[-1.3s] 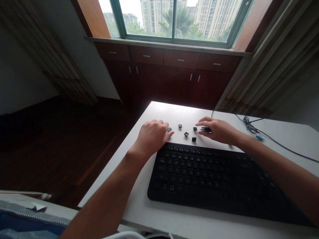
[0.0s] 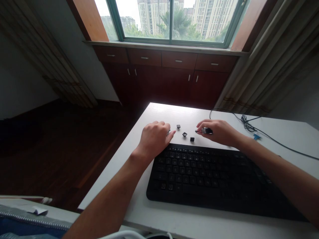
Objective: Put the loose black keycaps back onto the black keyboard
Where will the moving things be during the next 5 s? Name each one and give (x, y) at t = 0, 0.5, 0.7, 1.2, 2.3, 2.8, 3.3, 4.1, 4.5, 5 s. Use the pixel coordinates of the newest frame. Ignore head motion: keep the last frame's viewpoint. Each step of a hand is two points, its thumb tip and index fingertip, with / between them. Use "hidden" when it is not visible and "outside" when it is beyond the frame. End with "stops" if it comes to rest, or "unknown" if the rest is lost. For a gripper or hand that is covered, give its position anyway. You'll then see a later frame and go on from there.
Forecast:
bunch of black keycaps: (207, 131) (211, 136) (207, 137) (203, 136) (210, 126) (240, 129) (260, 136) (248, 140) (243, 142) (261, 134)
black keycap: (229, 142) (229, 142) (229, 142) (229, 142) (229, 142) (229, 142) (229, 142) (229, 142) (228, 141) (245, 135)
black keycap: (197, 131) (203, 138) hidden hidden (202, 137) stops
black keycap: (168, 136) (168, 136) (168, 136) (168, 136) (176, 135) (178, 136) (183, 139) stops
black keycap: hidden hidden hidden hidden (177, 131) (178, 131) (180, 131) (185, 132) (187, 135) (187, 135)
left hand: (175, 131)/(168, 132) (185, 138)/(186, 134) (187, 140)/(188, 140) (171, 128)/(167, 127) (177, 131)/(176, 126) (181, 128)/(179, 125) (189, 127)/(183, 124) (190, 131)/(186, 128) stops
right hand: (200, 133)/(199, 133) (204, 139)/(202, 139) (200, 139)/(196, 136) (196, 138)/(192, 134) (205, 127)/(199, 126) (229, 130)/(224, 126) (247, 134)/(242, 130) (239, 140)/(234, 137) (233, 142)/(229, 139) (244, 137)/(245, 133)

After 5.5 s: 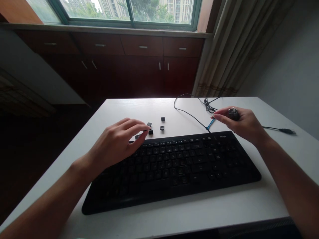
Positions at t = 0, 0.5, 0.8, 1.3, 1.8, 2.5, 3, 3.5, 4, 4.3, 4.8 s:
bunch of black keycaps: (233, 114) (231, 117) (223, 125) (217, 138) (219, 141) (209, 152) (205, 154) (206, 156) stops
black keycap: (213, 116) (211, 114) (205, 124) (198, 140) (196, 144) (187, 151) hidden hidden hidden hidden hidden
left hand: (145, 136)/(150, 132) (148, 139)/(152, 135) (149, 140)/(154, 136) stops
right hand: (214, 117)/(214, 115) (213, 118)/(211, 113) (207, 126)/(206, 121) (201, 145)/(199, 138) (200, 149)/(198, 143) (198, 155)/(186, 152) (196, 159)/(185, 146) (196, 160)/(191, 153) stops

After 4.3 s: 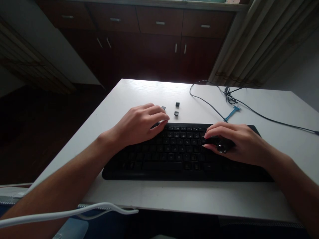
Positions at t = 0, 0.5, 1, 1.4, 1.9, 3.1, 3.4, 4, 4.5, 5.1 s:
left hand: (166, 123)/(169, 122) (165, 123)/(169, 121) (165, 121)/(170, 119) (165, 122)/(170, 120) (146, 100)/(150, 95) (159, 113)/(162, 111) (155, 116)/(166, 116) (153, 113)/(162, 113) (152, 113)/(161, 112) (154, 117)/(152, 112)

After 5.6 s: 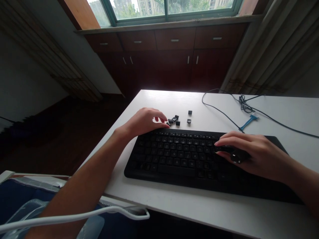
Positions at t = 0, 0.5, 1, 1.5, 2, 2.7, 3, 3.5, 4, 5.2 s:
bunch of black keycaps: (238, 157) (237, 157) (278, 138) outside (212, 106) (280, 113) (302, 127) (264, 138) (282, 135) (266, 146)
black keycap: (190, 113) (190, 113) (190, 113) (190, 113) (190, 113) (252, 118) (270, 130) (242, 139) (252, 133) (239, 140)
black keycap: (168, 124) (168, 123) (170, 113) (168, 109) (167, 122) (168, 123) (169, 124) hidden hidden hidden
left hand: (169, 127)/(167, 123) (170, 125)/(167, 124) (170, 117)/(166, 114) (168, 114)/(170, 109) (170, 123)/(168, 123) (172, 124)/(168, 123) (172, 119)/(168, 120) (172, 121)/(170, 122) (172, 122)/(171, 123) (177, 127)/(176, 127)
right hand: (225, 154)/(217, 147) (225, 156)/(218, 147) (246, 133)/(247, 130) outside (202, 110)/(202, 108) (253, 119)/(250, 116) (269, 130)/(266, 128) (244, 142)/(243, 142) (255, 137)/(250, 136) (249, 149)/(238, 143)

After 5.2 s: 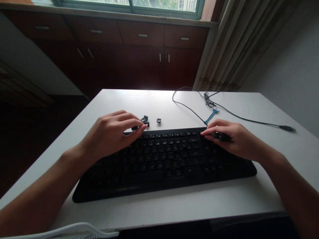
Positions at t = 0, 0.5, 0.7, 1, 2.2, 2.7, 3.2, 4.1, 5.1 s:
bunch of black keycaps: (222, 137) (222, 141) (223, 142) (223, 142) hidden (246, 114) (215, 141) (196, 148) (194, 160)
black keycap: (148, 124) (148, 124) (148, 124) (148, 124) (148, 124) (148, 124) (148, 124) (146, 125) (168, 145)
left hand: (143, 130)/(143, 130) (143, 130)/(143, 130) (143, 130)/(143, 130) (143, 130)/(143, 130) (144, 130)/(143, 131) (144, 129)/(144, 130) (137, 122)/(139, 121) (146, 124)/(146, 122) (166, 147)/(165, 142)
right hand: (210, 141)/(202, 137) (214, 143)/(202, 137) (214, 143)/(204, 142) (212, 144)/(206, 143) (215, 105)/(235, 130) (221, 105)/(239, 128) (193, 136)/(208, 147) (183, 150)/(183, 143) (181, 155)/(177, 147)

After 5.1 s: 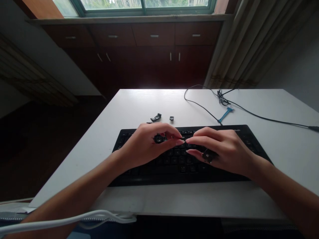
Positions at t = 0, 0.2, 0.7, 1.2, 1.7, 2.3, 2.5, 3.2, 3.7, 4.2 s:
bunch of black keycaps: (209, 156) (211, 156) (210, 167) (215, 146) (215, 138) (219, 125) (218, 125) (216, 117) (217, 115) (193, 115)
black keycap: (183, 140) (188, 148) (188, 155) (193, 134) (196, 130) (204, 122) (204, 123) (204, 119) (204, 118) hidden
black keycap: (149, 123) (149, 123) (149, 123) (149, 123) (149, 123) (149, 123) (149, 123) (149, 123) (150, 124) (143, 108)
left hand: (181, 142)/(180, 138) (186, 151)/(185, 145) (181, 144)/(184, 139) (147, 116)/(147, 115) (149, 125)/(149, 120) (152, 115)/(154, 117) (153, 116)/(154, 120) (155, 119)/(149, 122) (155, 124)/(152, 123) (144, 110)/(147, 105)
right hand: (195, 151)/(191, 143) (193, 155)/(192, 146) (196, 158)/(190, 154) (199, 141)/(194, 134) (200, 136)/(197, 128) (207, 126)/(205, 121) (206, 127)/(205, 122) (204, 121)/(207, 119) (204, 121)/(209, 118) (181, 118)/(182, 115)

